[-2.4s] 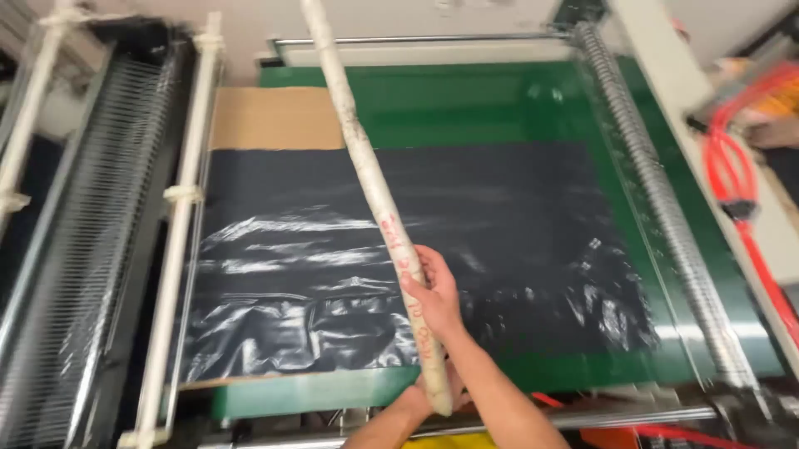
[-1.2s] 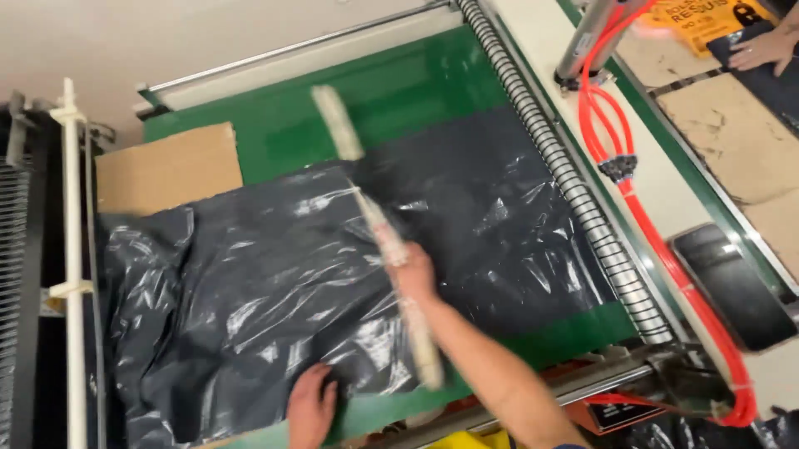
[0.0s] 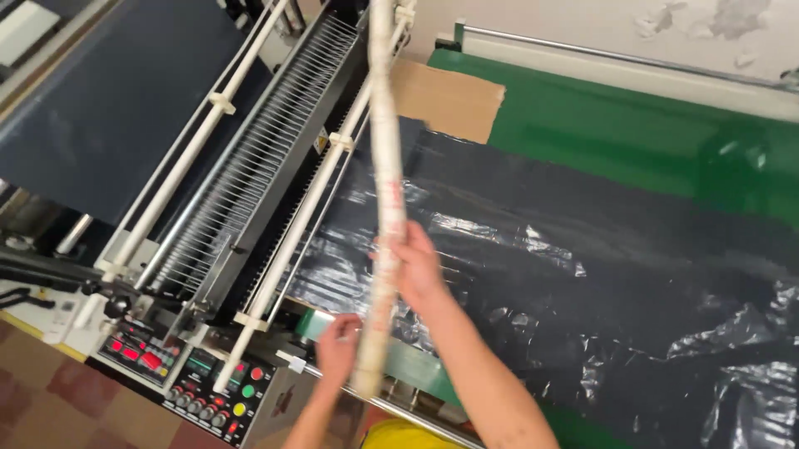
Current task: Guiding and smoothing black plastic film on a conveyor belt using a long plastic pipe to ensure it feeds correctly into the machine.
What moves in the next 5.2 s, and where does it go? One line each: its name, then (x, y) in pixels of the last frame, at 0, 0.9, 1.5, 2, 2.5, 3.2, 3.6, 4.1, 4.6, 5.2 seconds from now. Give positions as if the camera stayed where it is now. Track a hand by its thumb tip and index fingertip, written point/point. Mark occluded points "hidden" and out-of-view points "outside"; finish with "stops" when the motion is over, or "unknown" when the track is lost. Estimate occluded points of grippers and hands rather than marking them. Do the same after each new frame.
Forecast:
long white plastic pipe: (390, 193) (791, 372) (493, 226) (508, 258) (762, 364) (442, 235) (459, 238) (776, 389) (625, 272) (388, 245)
black plastic sheet: hidden (543, 270) (565, 285) (565, 285) hidden hidden hidden hidden hidden hidden
black plastic sheet: hidden hidden hidden (464, 251) (534, 282) (561, 295) (561, 295) hidden hidden hidden
black plastic sheet: hidden hidden hidden hidden hidden hidden (438, 248) (526, 277) (543, 282) (543, 282)
left hand: (351, 329)/(359, 321) (545, 388)/(559, 357) (422, 336)/(420, 321) (390, 341)/(394, 333) (553, 415)/(568, 387) (365, 336)/(366, 326) (375, 323)/(377, 318) (591, 431)/(599, 424) (523, 425)/(537, 413) (343, 324)/(346, 319)
right hand: (387, 246)/(391, 226) (766, 404)/(786, 395) (465, 282)/(470, 260) (489, 286)/(498, 277) (740, 401)/(758, 397) (424, 288)/(433, 272) (444, 286)/(452, 268) (757, 423)/(767, 418) (594, 338)/(607, 321) (377, 281)/(386, 271)

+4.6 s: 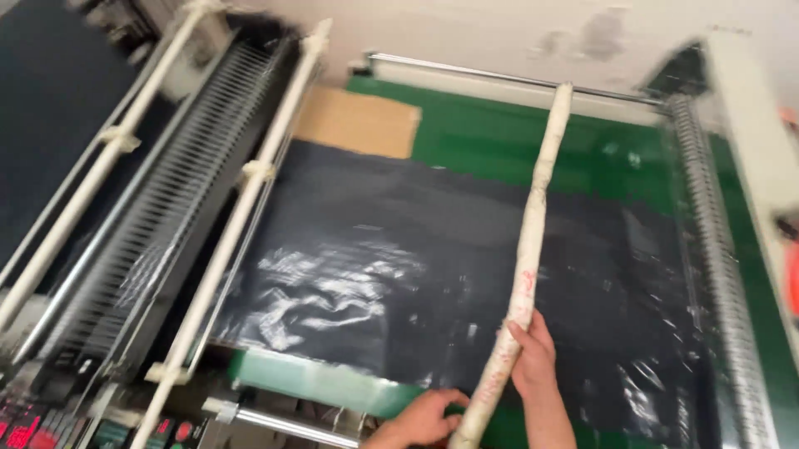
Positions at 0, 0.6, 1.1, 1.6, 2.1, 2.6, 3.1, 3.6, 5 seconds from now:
long white plastic pipe: (528, 262) (312, 264) (654, 353) (590, 297) (341, 232) (522, 305) (655, 334) (413, 246) (576, 309)
black plastic sheet: hidden (331, 251) (478, 292) (449, 291) (451, 288) (451, 288) hidden hidden hidden
black plastic sheet: hidden hidden hidden hidden hidden (391, 273) (447, 288) (472, 293) hidden
left hand: (458, 420)/(470, 406) (274, 351)/(277, 346) (469, 374)/(476, 364) (496, 381)/(499, 381) (379, 410)/(389, 395) (356, 422)/(359, 409) (487, 405)/(495, 373) (359, 395)/(365, 373) (444, 392)/(456, 372)
right hand: (509, 325)/(520, 308) (304, 302)/(312, 290) (643, 379)/(659, 374) (565, 353)/(590, 339) (336, 282)/(345, 259) (510, 332)/(513, 308) (632, 362)/(653, 354) (398, 302)/(403, 281) (550, 355)/(566, 345)

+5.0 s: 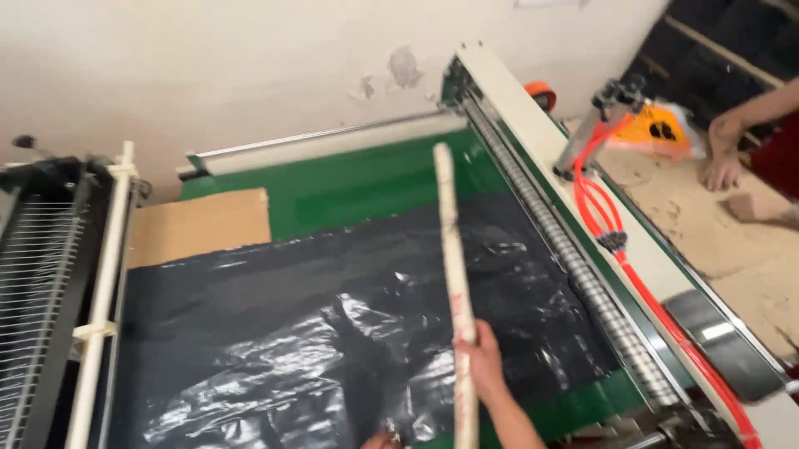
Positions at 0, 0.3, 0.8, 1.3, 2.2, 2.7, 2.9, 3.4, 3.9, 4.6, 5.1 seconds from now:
long white plastic pipe: (458, 293) (304, 327) (296, 325) (540, 293) (236, 337) (464, 332) (541, 292) (436, 272) (209, 368) (480, 244) (410, 265)
black plastic sheet: (356, 331) (367, 327) (504, 301) hidden hidden hidden hidden hidden hidden hidden hidden
black plastic sheet: hidden hidden (272, 355) (364, 324) (349, 344) (349, 344) hidden hidden hidden hidden hidden
black plastic sheet: hidden hidden hidden hidden hidden (300, 350) (352, 334) (364, 340) (366, 348) (407, 317) (484, 291)
left hand: (395, 429)/(397, 404) outside outside (434, 423)/(437, 390) outside outside (380, 430)/(381, 420) outside/(391, 429) outside (405, 427)/(409, 422) outside/(375, 443)
right hand: (456, 343)/(464, 327) (300, 380)/(308, 359) (297, 370)/(306, 350) (539, 319)/(545, 309) (246, 413)/(256, 387) (453, 315)/(452, 309) (544, 318)/(552, 310) (442, 323)/(450, 304) (238, 434)/(245, 407) (489, 320)/(500, 311) (423, 349)/(432, 336)

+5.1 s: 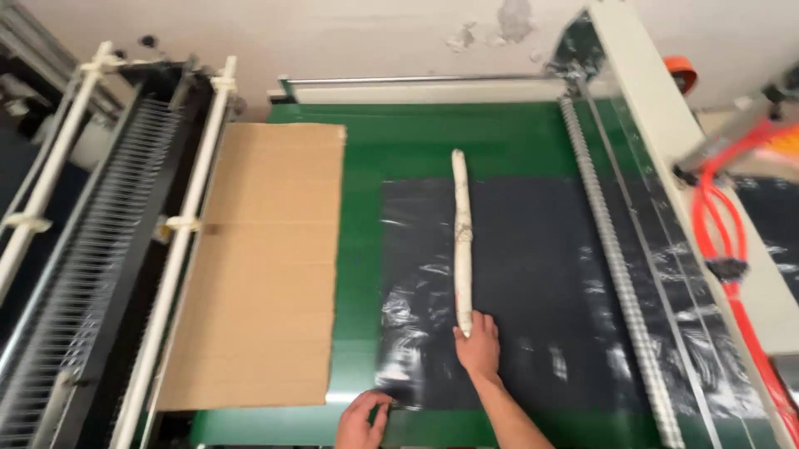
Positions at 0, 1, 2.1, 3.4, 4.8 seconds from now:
long white plastic pipe: (463, 243) (231, 270) (550, 294) (260, 331) (460, 262)
black plastic sheet: (537, 293) hidden outside stops
black plastic sheet: hidden (194, 307) (392, 313) hidden hidden
black plastic sheet: hidden hidden hidden (419, 324) (386, 308)
left hand: (383, 405)/(389, 401) (255, 419)/(255, 412) (482, 437)/(491, 405) outside (414, 421)/(425, 415)
right hand: (455, 329)/(468, 319) (235, 312)/(240, 291) (547, 344)/(564, 326) (251, 371)/(249, 349) (458, 331)/(471, 307)

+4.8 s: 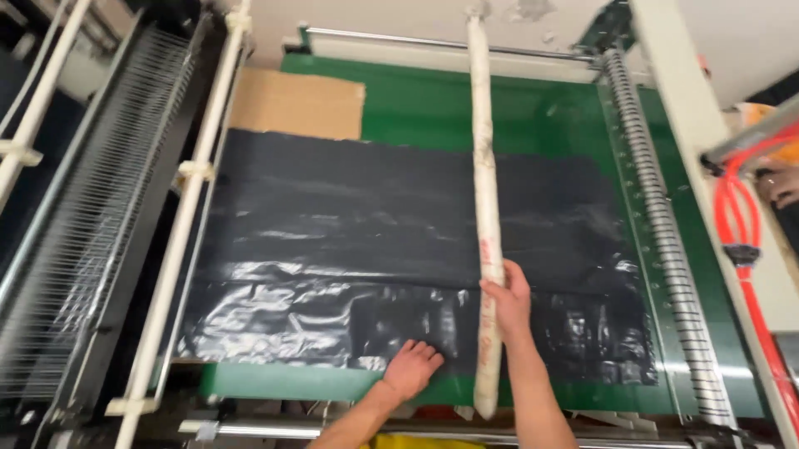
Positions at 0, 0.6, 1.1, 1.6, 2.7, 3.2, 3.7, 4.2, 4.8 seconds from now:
long white plastic pipe: (488, 218) (262, 257) (614, 290) (570, 259) (618, 278) (524, 228) (248, 262) (502, 261) (577, 232)
black plastic sheet: (418, 256) (521, 277) hidden hidden hidden hidden hidden hidden hidden
black plastic sheet: hidden (304, 258) (412, 260) (418, 245) hidden hidden hidden hidden hidden
black plastic sheet: hidden hidden hidden hidden (433, 271) (437, 269) (411, 292) hidden hidden
black plastic sheet: hidden hidden hidden hidden hidden hidden hidden (395, 272) (434, 274)
left hand: (426, 369)/(436, 364) (260, 390)/(259, 386) (408, 366)/(414, 361) (479, 363)/(483, 360) (415, 378)/(420, 370) (474, 400)/(483, 358) (254, 398)/(245, 377) (327, 384)/(332, 372) (492, 392)/(497, 363)
right hand: (482, 284)/(495, 262) (269, 298)/(268, 280) (599, 316)/(602, 307) (547, 308)/(558, 292) (604, 308)/(611, 304) (522, 290)/(532, 268) (256, 322)/(256, 297) (495, 297)/(501, 286) (560, 307)/(579, 289)

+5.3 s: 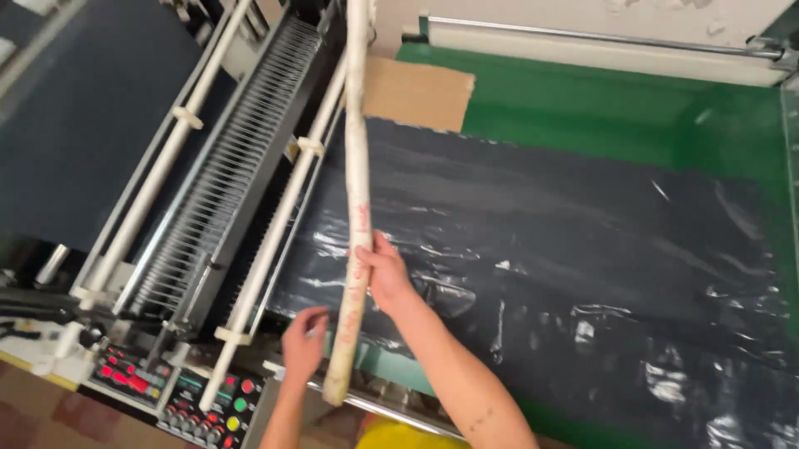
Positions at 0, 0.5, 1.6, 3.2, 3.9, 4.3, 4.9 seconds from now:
long white plastic pipe: (360, 206) (555, 307) (382, 228) (433, 242) (626, 290) (779, 346) (418, 218)
black plastic sheet: hidden (448, 240) (511, 267) hidden hidden hidden hidden
black plastic sheet: hidden hidden hidden (399, 234) (733, 324) hidden hidden
black plastic sheet: hidden hidden hidden hidden (454, 263) (508, 270) (519, 275)
left hand: (326, 320)/(328, 312) (426, 328)/(431, 324) (338, 342)/(339, 331) (369, 355)/(369, 338) (448, 366)/(448, 354) (525, 389)/(529, 378) (379, 347)/(384, 335)
right hand: (358, 252)/(360, 236) (569, 302)/(566, 293) (377, 272)/(377, 252) (426, 273)/(416, 256) (617, 323)/(624, 310) (752, 377)/(778, 368) (406, 279)/(417, 257)

